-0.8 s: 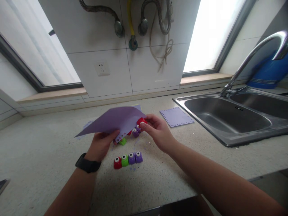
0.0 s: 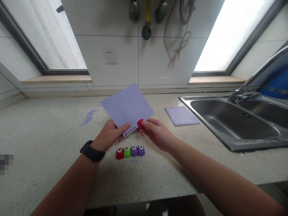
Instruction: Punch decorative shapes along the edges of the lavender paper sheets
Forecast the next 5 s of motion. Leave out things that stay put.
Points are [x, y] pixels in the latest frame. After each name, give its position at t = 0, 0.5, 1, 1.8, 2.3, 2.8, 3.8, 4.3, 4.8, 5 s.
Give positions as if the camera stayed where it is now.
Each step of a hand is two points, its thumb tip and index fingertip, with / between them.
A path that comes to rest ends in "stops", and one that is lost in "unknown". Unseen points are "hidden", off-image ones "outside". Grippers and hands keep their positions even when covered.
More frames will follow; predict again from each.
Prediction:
lavender paper sheet: [127, 108] [129, 109] [127, 109] [124, 108] [123, 108] [123, 107] [123, 108] [124, 107] [121, 104] [121, 103]
right hand: [141, 121]/[140, 125] [139, 124]/[138, 128] stops

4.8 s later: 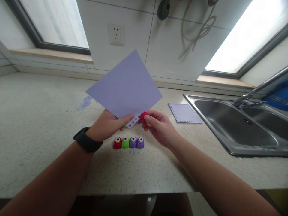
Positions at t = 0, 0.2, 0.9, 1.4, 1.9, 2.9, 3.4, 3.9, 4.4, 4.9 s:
lavender paper sheet: [126, 89] [125, 89] [126, 89] [127, 90] [129, 91] [128, 92] [129, 98] [122, 123] [115, 127] [115, 126]
red craft punch: [144, 116] [144, 116] [144, 117] [144, 117] [143, 117] [145, 116] [151, 112] [149, 122] [144, 119] [144, 118]
left hand: [135, 116]/[132, 117] [134, 115]/[133, 117] [135, 117]/[131, 120] [135, 117]/[134, 118] [135, 118]/[137, 114] [133, 118]/[132, 122] [126, 121]/[127, 132] [116, 126]/[123, 122] [112, 132]/[115, 125] [111, 133]/[114, 125]
right hand: [144, 117]/[143, 118] [144, 117]/[142, 117] [144, 117]/[143, 119] [143, 117]/[143, 120] [143, 118]/[143, 120] [145, 117]/[143, 117] [152, 111]/[146, 111] [148, 122]/[144, 124] [143, 119]/[141, 118] [144, 118]/[140, 116]

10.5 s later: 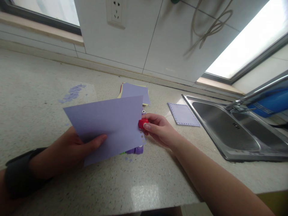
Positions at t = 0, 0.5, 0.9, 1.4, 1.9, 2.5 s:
right hand: [143, 127]/[141, 120] [143, 128]/[140, 121] [141, 128]/[139, 123] stops

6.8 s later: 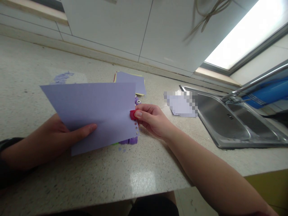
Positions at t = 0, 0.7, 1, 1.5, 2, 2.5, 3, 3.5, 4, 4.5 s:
left hand: [97, 125]/[97, 121] [95, 126]/[97, 122] [95, 127]/[96, 122] [94, 126]/[94, 122] [96, 126]/[97, 120] [96, 126]/[97, 121] [95, 126]/[98, 121] [96, 126]/[99, 118] [97, 126]/[101, 118] [89, 124]/[99, 115]

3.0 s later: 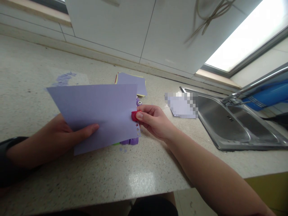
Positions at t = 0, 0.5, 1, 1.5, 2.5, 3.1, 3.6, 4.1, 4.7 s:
lavender paper sheet: [98, 116] [98, 116] [101, 117] [101, 115] [101, 112] [109, 118] [106, 140] [120, 95] [122, 98]
red craft punch: [136, 116] [135, 116] [134, 116] [134, 114] [147, 109] [145, 118] [143, 123] [140, 127] [140, 127]
left hand: [97, 127]/[100, 121] [98, 126]/[102, 118] [100, 126]/[103, 118] [92, 124]/[101, 116] [92, 122]/[100, 115] [95, 126]/[102, 124] [85, 132]/[89, 137] [93, 117]/[89, 127] [94, 118]/[93, 125]
right hand: [135, 114]/[134, 117] [134, 114]/[133, 117] [132, 115]/[133, 120] [131, 113]/[132, 119] [144, 105]/[142, 111] [140, 121]/[141, 124] [134, 128]/[137, 132] [142, 106]/[141, 112] [141, 108]/[138, 109]

